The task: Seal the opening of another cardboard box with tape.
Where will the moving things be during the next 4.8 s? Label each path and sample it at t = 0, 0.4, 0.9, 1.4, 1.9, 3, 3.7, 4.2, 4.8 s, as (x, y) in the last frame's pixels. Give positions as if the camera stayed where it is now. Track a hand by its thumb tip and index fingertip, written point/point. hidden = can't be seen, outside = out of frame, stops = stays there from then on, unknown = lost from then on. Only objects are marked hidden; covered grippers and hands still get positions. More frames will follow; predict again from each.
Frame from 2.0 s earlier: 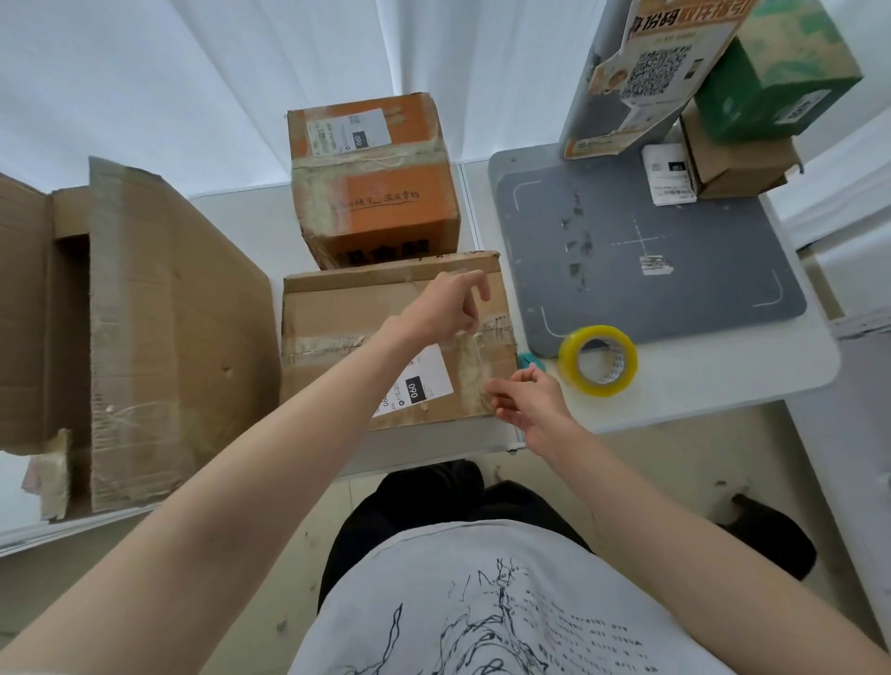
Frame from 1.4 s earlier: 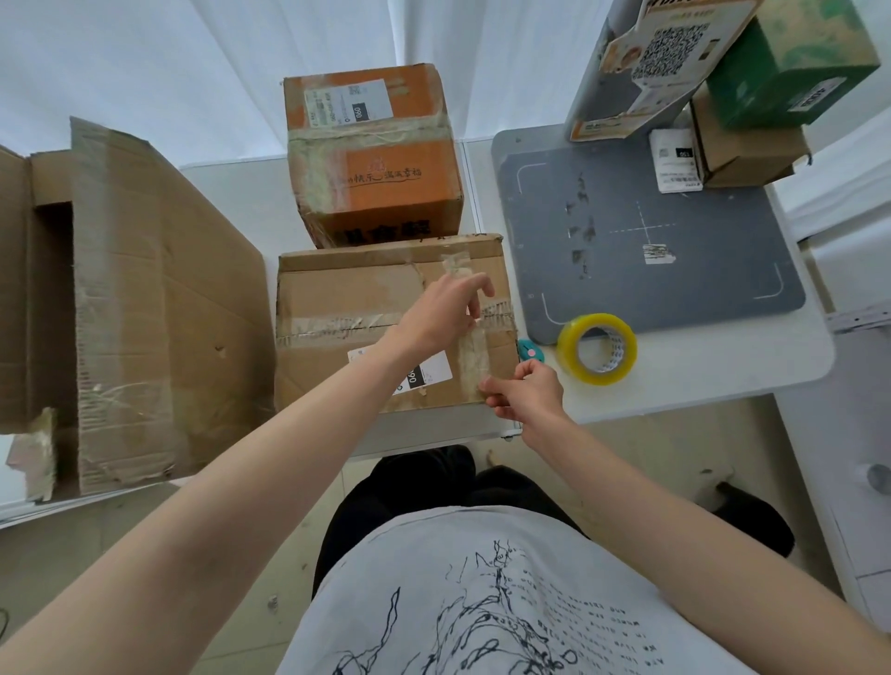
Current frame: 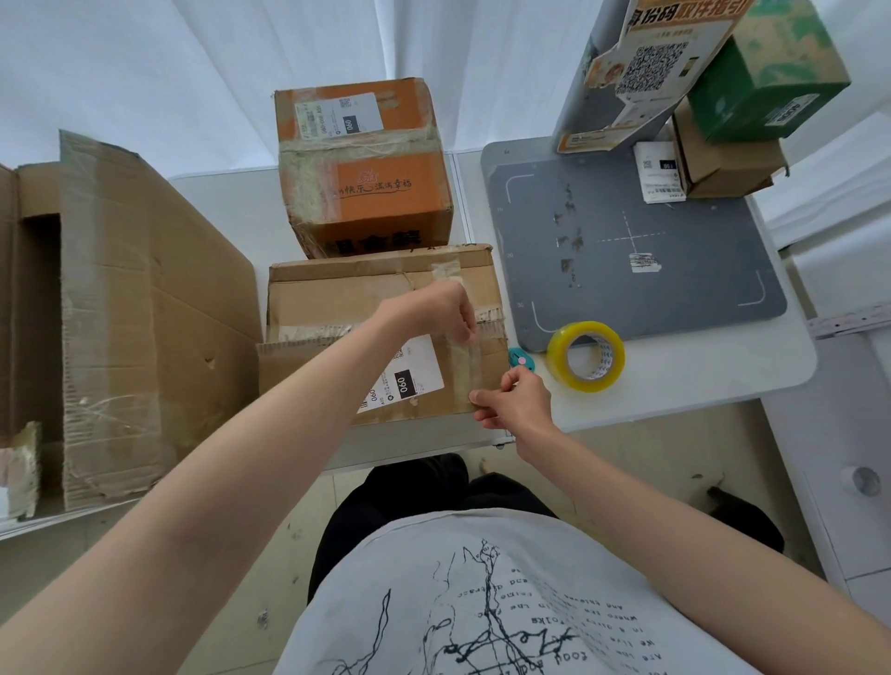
left hand: (470, 340)/(472, 336) (463, 346)/(461, 325) (474, 327)/(463, 323) (472, 335)/(459, 328) (473, 337)/(460, 320) (471, 368)/(466, 346) (469, 370)/(465, 341) (475, 368)/(461, 347) (475, 328)/(466, 331)
right hand: (475, 394)/(507, 385) (476, 394)/(504, 386) (479, 396)/(505, 392) (481, 393)/(507, 391) (482, 391)/(504, 391) (473, 386)/(505, 318) (475, 364)/(496, 299) (464, 402)/(508, 295) (463, 338)/(467, 323)

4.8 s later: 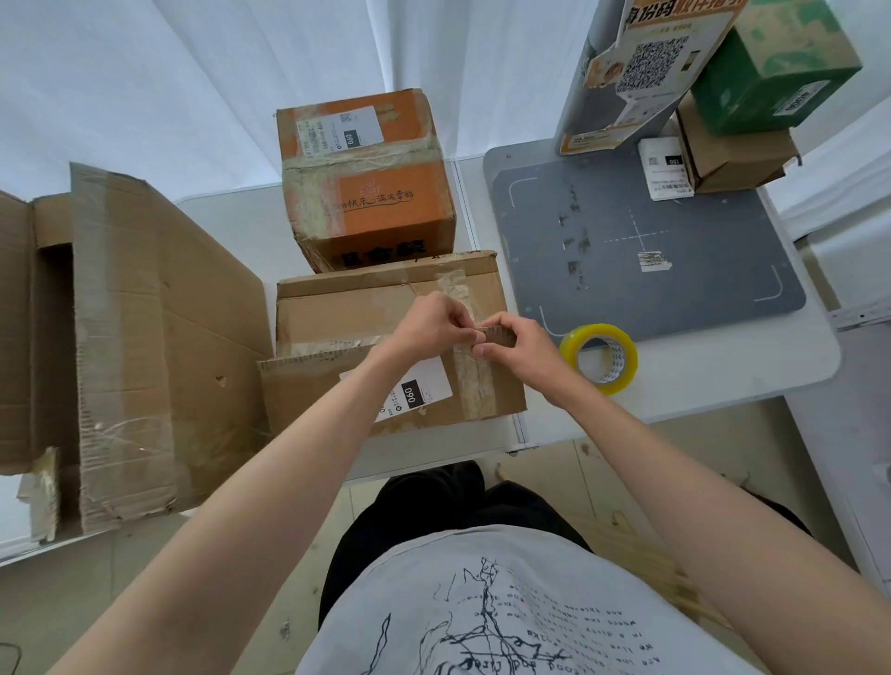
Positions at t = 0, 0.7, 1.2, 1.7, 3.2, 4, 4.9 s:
yellow roll of packing tape: (599, 359) (599, 359) (599, 359) (598, 358) (470, 259) (474, 243) (467, 253)
left hand: (483, 336)/(474, 340) (485, 347)/(467, 352) (485, 368)/(471, 344) (487, 372)/(483, 342) (419, 263)/(422, 251) (449, 245)/(431, 238) (393, 220)/(391, 227)
right hand: (471, 347)/(474, 332) (477, 347)/(482, 321) (481, 391)/(512, 340) (573, 383)/(588, 361) (488, 311)/(483, 286) (484, 298)/(477, 269) (464, 306)/(466, 271)

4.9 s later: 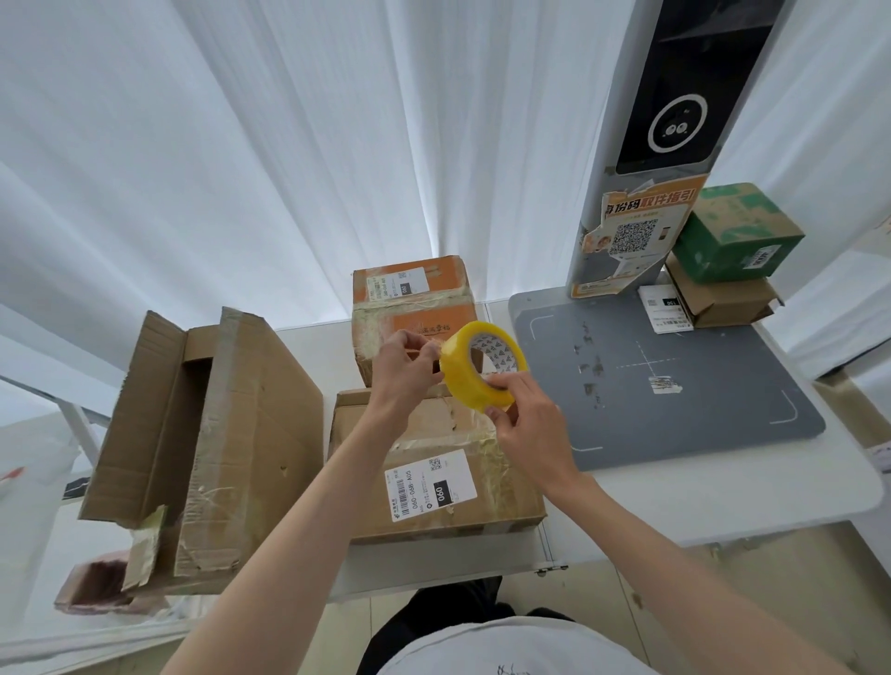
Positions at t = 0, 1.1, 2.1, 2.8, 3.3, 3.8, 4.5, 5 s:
yellow roll of packing tape: (483, 366) (445, 398) (438, 425) (399, 431) (396, 432) stops
left hand: (431, 343)/(429, 348) (408, 373)/(406, 373) (369, 417)/(365, 425) (320, 454)/(322, 453) (313, 459)/(318, 457) stops
right hand: (484, 409)/(485, 381) (464, 423)/(462, 397) (442, 444)/(439, 404) (409, 450)/(408, 417) (402, 453)/(398, 419) (420, 449)/(410, 417) stops

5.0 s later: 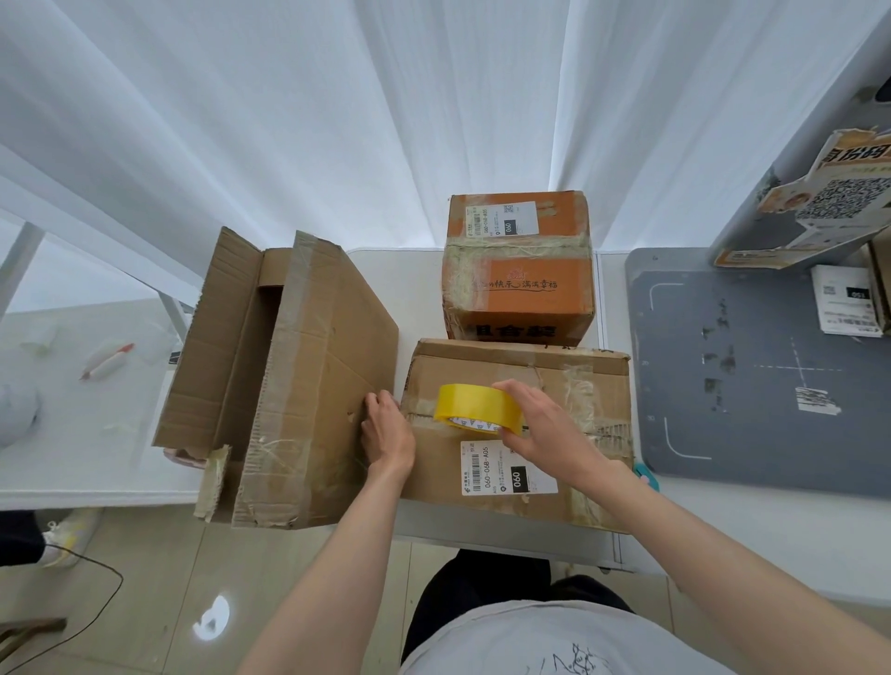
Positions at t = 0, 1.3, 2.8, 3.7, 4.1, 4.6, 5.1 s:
yellow roll of packing tape: (479, 409) (492, 411) (560, 420) (555, 418) (556, 415) (547, 415) (542, 410)
left hand: (385, 411)/(393, 405) (405, 400)/(394, 394) (470, 451)/(461, 403) (485, 460)/(484, 414) (507, 465)/(492, 409) (525, 471)/(505, 411) (529, 467)/(508, 412)
right hand: (497, 427)/(492, 390) (508, 426)/(512, 400) (574, 432)/(578, 393) (572, 430)/(575, 391) (563, 423)/(583, 395) (555, 422)/(576, 402) (557, 416)/(570, 393)

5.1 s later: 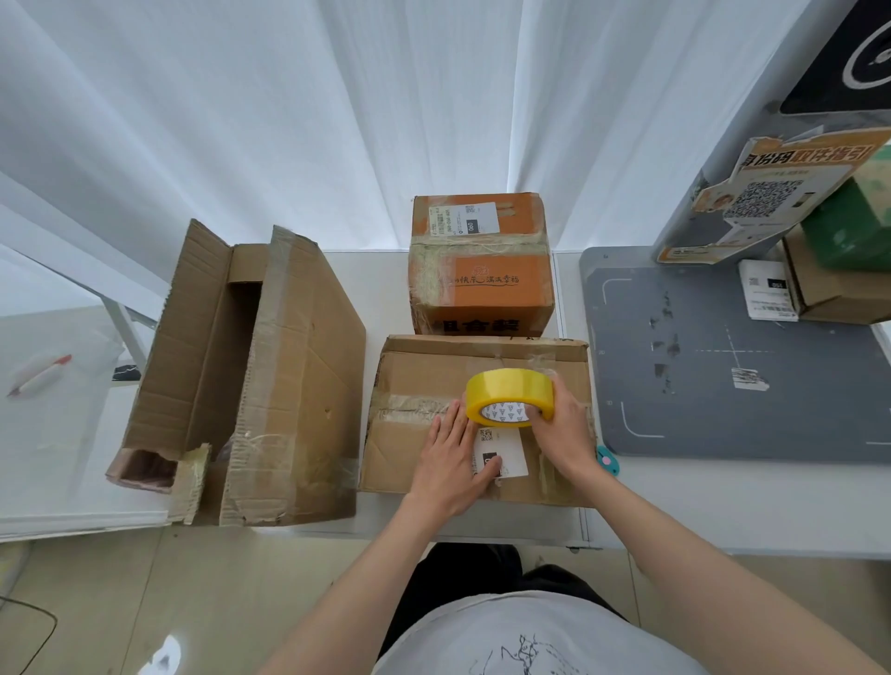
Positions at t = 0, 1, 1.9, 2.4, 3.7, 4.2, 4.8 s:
yellow roll of packing tape: (510, 397) (510, 399) (599, 402) (599, 404) (594, 407) (588, 407) (654, 414)
left hand: (499, 452)/(477, 401) (504, 454)/(485, 407) (513, 454)/(491, 398) (513, 454)/(492, 396) (533, 459)/(525, 410) (566, 465)/(544, 408) (567, 469)/(543, 410)
right hand: (524, 401)/(535, 379) (532, 397)/(535, 380) (625, 405)/(630, 385) (624, 408)/(630, 379) (618, 408)/(628, 379) (600, 411)/(605, 412) (672, 428)/(670, 405)

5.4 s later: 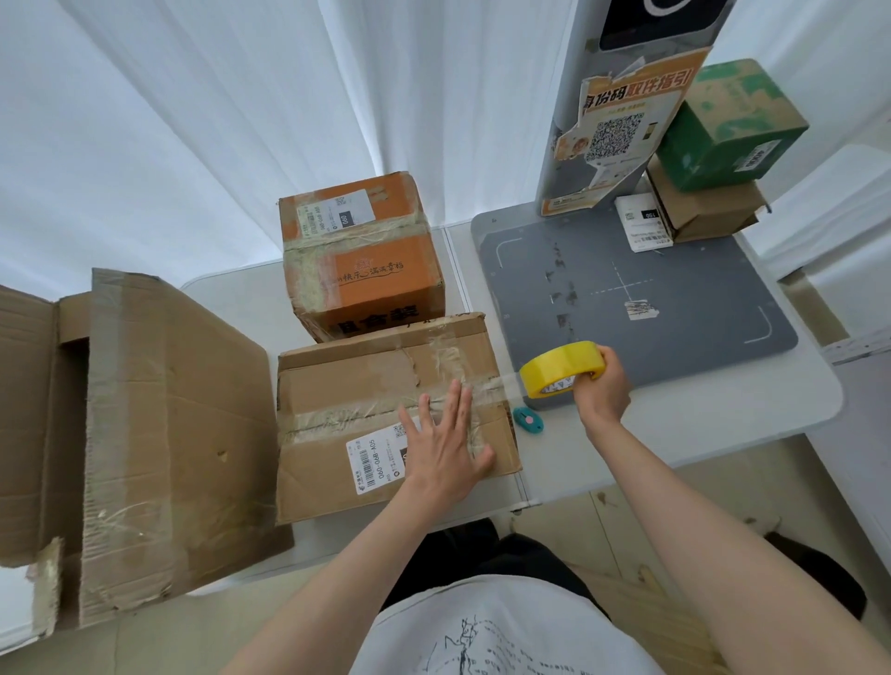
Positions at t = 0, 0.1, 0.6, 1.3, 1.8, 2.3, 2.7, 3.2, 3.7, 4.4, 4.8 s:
yellow roll of packing tape: (562, 370) (559, 373) (545, 382) (549, 383) (550, 383) (549, 382) (551, 380) (553, 378) (551, 381) (557, 379) (559, 373)
small teal box cutter: (528, 419) (528, 419) (528, 419) (529, 417) (525, 424) (549, 425) (524, 400) (516, 386) (543, 445) hidden hidden
left hand: (492, 439)/(465, 384) (493, 439)/(463, 385) (494, 438)/(465, 384) (526, 386)/(528, 368) (528, 380)/(530, 369) (532, 380)/(532, 371) (536, 378)/(533, 375) (526, 369)/(537, 371) (541, 376)/(539, 368) (549, 374)/(546, 370) (552, 370)/(550, 369)
right hand: (590, 368)/(583, 354) (587, 370)/(581, 359) (576, 382)/(561, 379) (525, 416)/(543, 414) (518, 423)/(537, 423) (548, 429)/(544, 422) (524, 401)/(524, 405) (514, 385)/(527, 373) (542, 442)/(542, 438) (510, 388)/(512, 397) (540, 381)/(536, 385)

